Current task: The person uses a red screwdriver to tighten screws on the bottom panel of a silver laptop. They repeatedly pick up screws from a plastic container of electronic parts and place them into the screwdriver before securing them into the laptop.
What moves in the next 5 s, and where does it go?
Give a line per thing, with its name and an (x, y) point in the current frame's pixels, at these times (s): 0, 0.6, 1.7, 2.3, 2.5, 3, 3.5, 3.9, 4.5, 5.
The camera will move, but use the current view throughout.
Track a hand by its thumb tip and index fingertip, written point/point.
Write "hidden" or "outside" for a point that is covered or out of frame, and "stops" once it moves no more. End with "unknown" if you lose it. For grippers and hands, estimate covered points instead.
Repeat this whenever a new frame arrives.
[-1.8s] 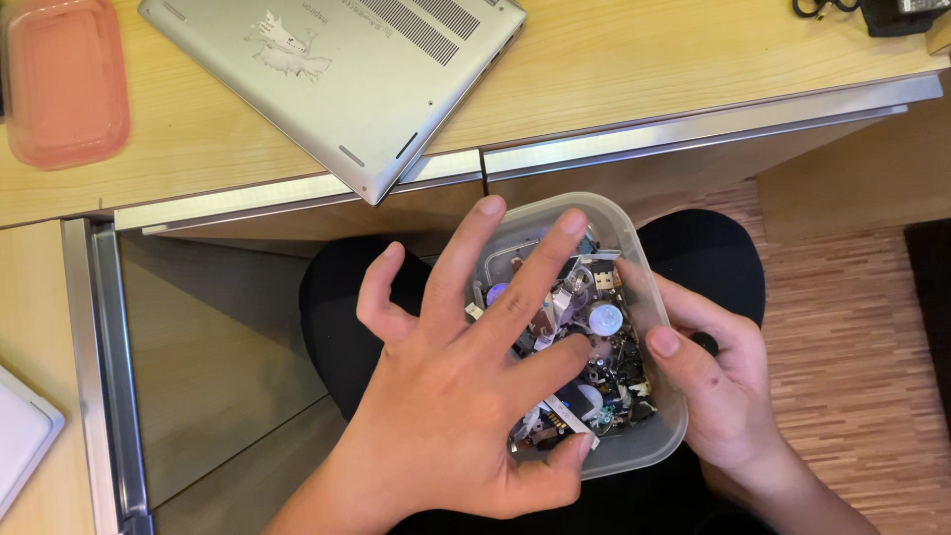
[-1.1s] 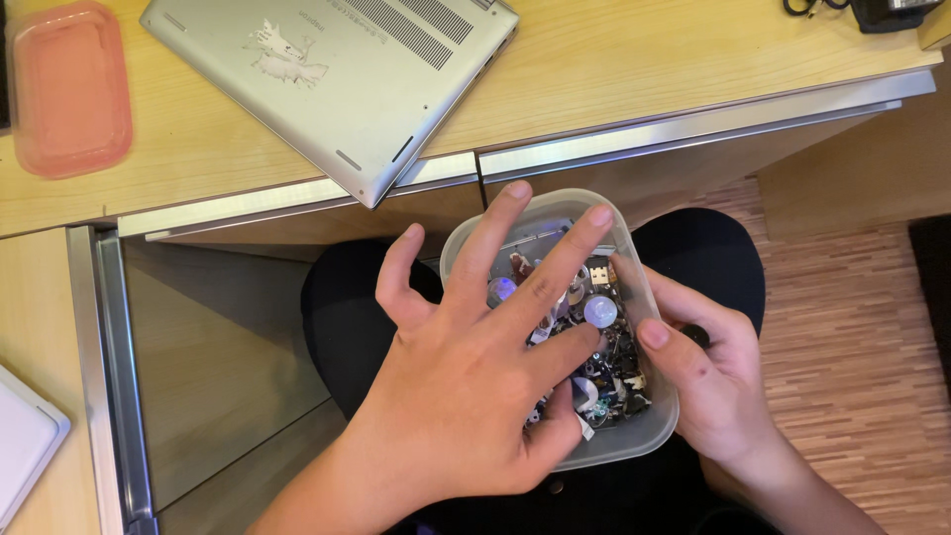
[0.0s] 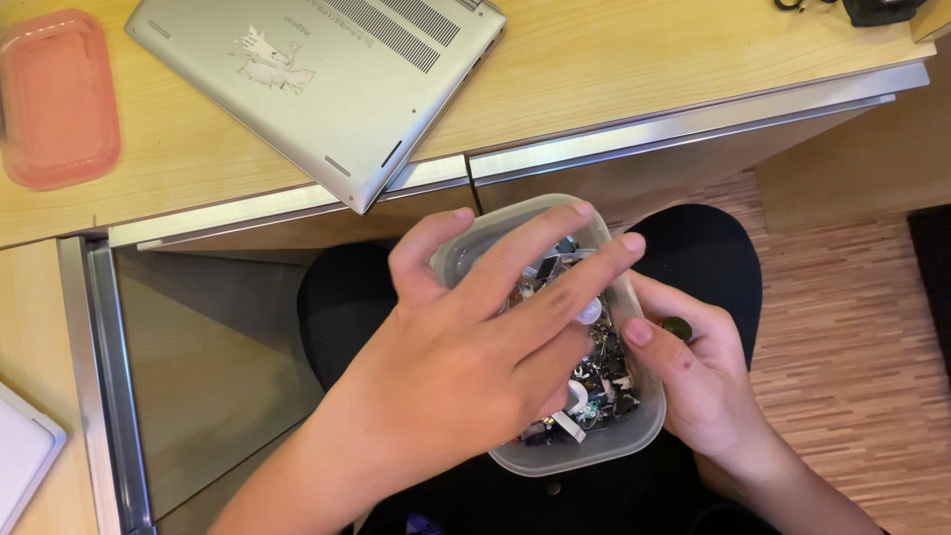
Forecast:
clear plastic container of electronic parts: (557, 336) (638, 67) outside stops
red screwdriver: (676, 328) (709, 184) (606, 313) (591, 294) (592, 291) (582, 266) (565, 193) (452, 50) (439, 62) (384, 75)
silver laptop: (322, 52) (322, 52) (322, 52) (322, 52) (322, 52) (322, 52) (322, 52) (307, 35) (299, 43) (279, 49)
tiny screw: hidden hidden (492, 305) (483, 296) (485, 296) (449, 216) (422, 155) (403, 113) (407, 120) (378, 121)
left hand: (572, 335)/(555, 353) (374, 116)/(365, 108) (489, 303)/(439, 271) (490, 300)/(446, 288) (491, 301)/(433, 279) (464, 297)/(460, 280) (409, 210)/(376, 181) (407, 170)/(373, 124) (408, 171)/(373, 127) (397, 171)/(364, 135)
right hand: (624, 328)/(587, 267) (717, 38)/(705, 70) (656, 351)/(568, 305) (623, 328)/(563, 287) (630, 316)/(567, 285) (537, 294)/(540, 269) (516, 211)/(527, 199) (414, 71)/(430, 73) (404, 102)/(420, 82) (371, 86)/(378, 78)

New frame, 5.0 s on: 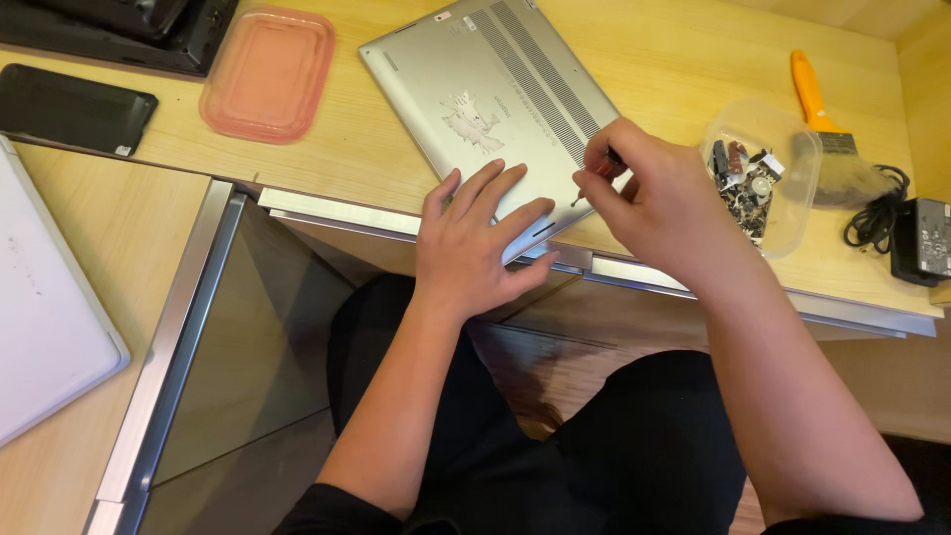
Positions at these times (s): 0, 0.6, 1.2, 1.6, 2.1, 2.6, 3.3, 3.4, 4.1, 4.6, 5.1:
red screwdriver: (597, 177) (607, 171) (603, 175) (592, 184) (595, 182) (599, 177) (776, 172) (848, 194) (903, 239) (895, 236) (889, 236)
silver laptop: (501, 119) (498, 116) (498, 116) (498, 116) (498, 116) (498, 116) (517, 115) (520, 115) (536, 110) (509, 92) (504, 88)
left hand: (554, 244)/(546, 208) (551, 244)/(545, 207) (550, 245)/(545, 210) (550, 245)/(545, 210) (555, 248)/(548, 207) (555, 246)/(548, 209) (550, 240)/(574, 209) (548, 238)/(564, 211) (549, 236)/(569, 206) (499, 224)/(482, 152) (487, 219)/(466, 192)
right hand: (581, 180)/(592, 177) (577, 192)/(583, 134) (587, 200)/(579, 145) (569, 185)/(601, 163) (587, 204)/(587, 166) (586, 193)/(599, 181) (727, 151)/(762, 170) (814, 158)/(840, 178) (904, 209)/(916, 238) (895, 204)/(906, 235) (883, 205)/(904, 233)

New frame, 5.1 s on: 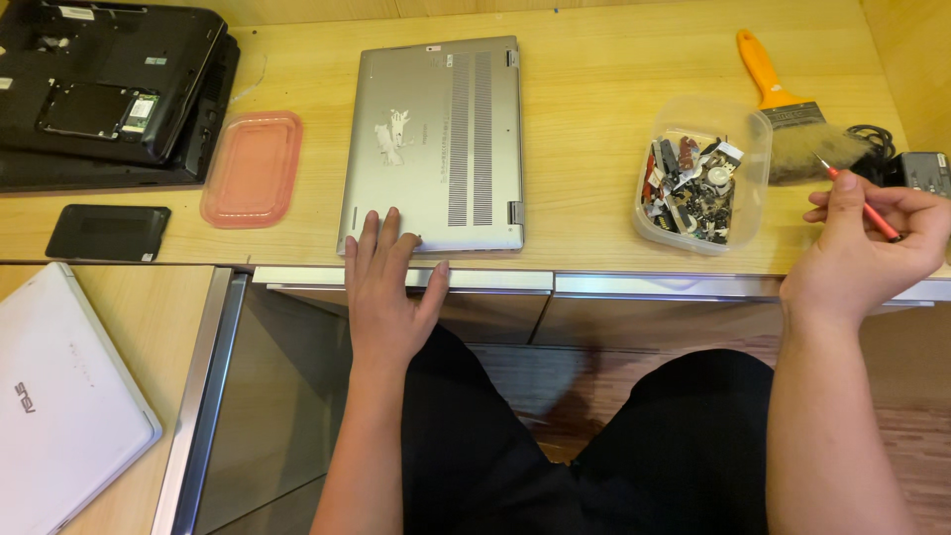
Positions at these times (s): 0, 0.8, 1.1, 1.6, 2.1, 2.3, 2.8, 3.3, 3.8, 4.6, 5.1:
red screwdriver: (865, 205) (533, 205) (529, 203) (488, 229) (475, 224) (472, 229) (482, 223) (478, 216) (477, 226) (486, 220) (491, 219)
left hand: (442, 264)/(420, 243) (458, 275)/(433, 222) stops
right hand: (851, 173)/(878, 200) (498, 217)/(520, 191) (495, 212)/(520, 189) (478, 224)/(493, 223) (468, 217)/(455, 203) (468, 220)/(453, 207) (467, 223)/(473, 202) (452, 236)/(454, 197) (474, 230)/(472, 218) (490, 238)/(461, 206) (494, 235)/(468, 208)

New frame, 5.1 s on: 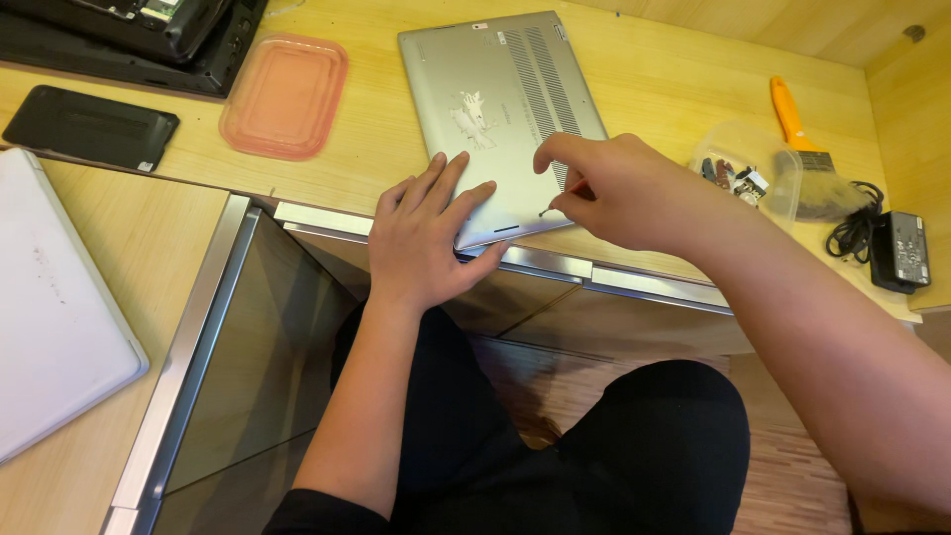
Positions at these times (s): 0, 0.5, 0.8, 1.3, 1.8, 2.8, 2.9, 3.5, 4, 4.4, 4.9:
clear plastic container of electronic parts: (743, 178) (743, 178) (743, 178) (743, 178) (755, 198) (699, 401) (706, 405) (752, 431) (725, 460) (737, 462) (735, 457)
red screwdriver: (568, 193) (799, 163) (909, 235) (916, 234) (942, 247) (860, 454) (887, 468) (879, 384) (881, 427) (892, 428) (889, 430)
silver laptop: (510, 126) (522, 124) (534, 116) (543, 121) (537, 129) stops
left hand: (507, 243)/(491, 190) (541, 216)/(540, 210) (535, 193)/(531, 214) (535, 192)/(547, 206) (764, 283)/(735, 212) (654, 486)/(642, 471) (663, 495)/(648, 477) (734, 533)/(726, 513) outside/(728, 462) outside/(728, 439) (726, 464)/(701, 450)
right hand: (569, 210)/(544, 178) (771, 146)/(793, 138) (908, 213)/(921, 219) (918, 220)/(933, 225) (944, 234)/outside (804, 433)/(845, 429) (832, 451)/(879, 454) (865, 403)/(795, 337) (857, 431)/(807, 374) (871, 432)/(813, 386) (863, 435)/(806, 377)

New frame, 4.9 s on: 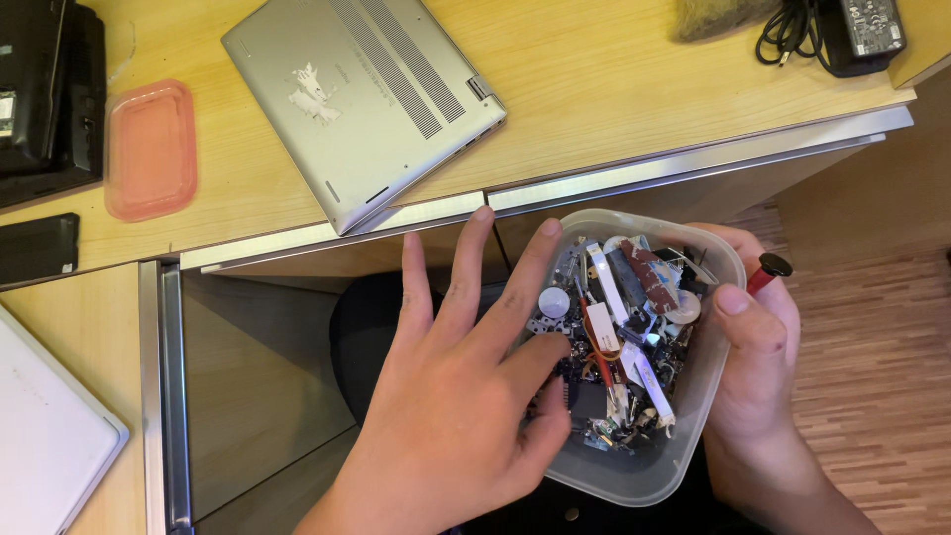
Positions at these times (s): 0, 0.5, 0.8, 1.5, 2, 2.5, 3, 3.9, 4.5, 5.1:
clear plastic container of electronic parts: (624, 357) (617, 363) (613, 362) (611, 359) (610, 354) (606, 354) (597, 346) (634, 71) (612, 68) (612, 68)
red screwdriver: (761, 278) (747, 284) (743, 283) (740, 284) (736, 281) (730, 271) (713, 263) (727, 7) (665, 159) (435, 125)
tiny screw: hidden hidden hidden hidden hidden hidden hidden (400, 217) (396, 160) (402, 169)
left hand: (558, 382)/(544, 372) (553, 382)/(543, 368) (548, 379)/(529, 369) (544, 363)/(528, 361) (538, 363)/(523, 367) (563, 346)/(527, 357) (546, 347)/(535, 349) (399, 226)/(392, 226) (396, 170)/(382, 157) (409, 175)/(383, 142)
right hand: (718, 298)/(679, 244) (703, 304)/(671, 246) (702, 304)/(665, 252) (695, 304)/(669, 249) (693, 298)/(665, 247) (693, 286)/(661, 240) (673, 274)/(639, 237) (712, 9)/(725, 47) (627, 132)/(595, 141) (431, 81)/(422, 136)

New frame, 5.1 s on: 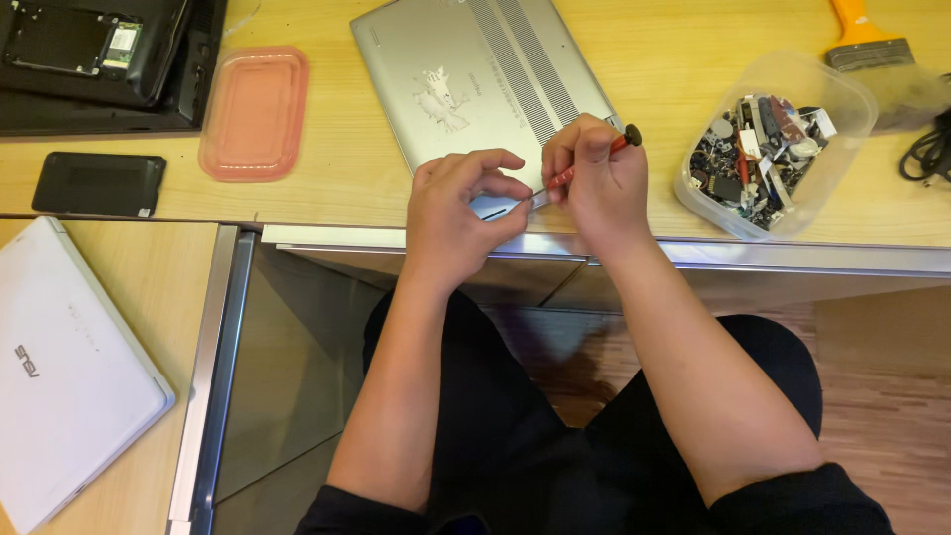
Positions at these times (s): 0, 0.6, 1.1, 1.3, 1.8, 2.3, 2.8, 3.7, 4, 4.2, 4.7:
red screwdriver: (582, 166) (579, 173) (575, 173) (579, 170) (576, 170) (573, 171) (548, 147) (538, 170) (543, 169) (535, 164) (545, 150)
left hand: (532, 206)/(519, 168) (534, 204)/(520, 164) (529, 216)/(519, 174) (527, 218)/(518, 173) (526, 218)/(515, 174) (527, 216)/(515, 175) (519, 217)/(508, 191) (517, 224)/(510, 182) (520, 223)/(510, 183) (516, 224)/(511, 178) (525, 220)/(507, 173)
right hand: (605, 126)/(556, 170) (560, 158)/(545, 183) (562, 156)/(546, 184) (569, 150)/(547, 178) (568, 146)/(549, 174) (561, 140)/(546, 178) (501, 166)/(533, 76) (544, 164)/(510, 143) (532, 186)/(494, 149) (508, 165)/(530, 141) (535, 174)/(543, 145)

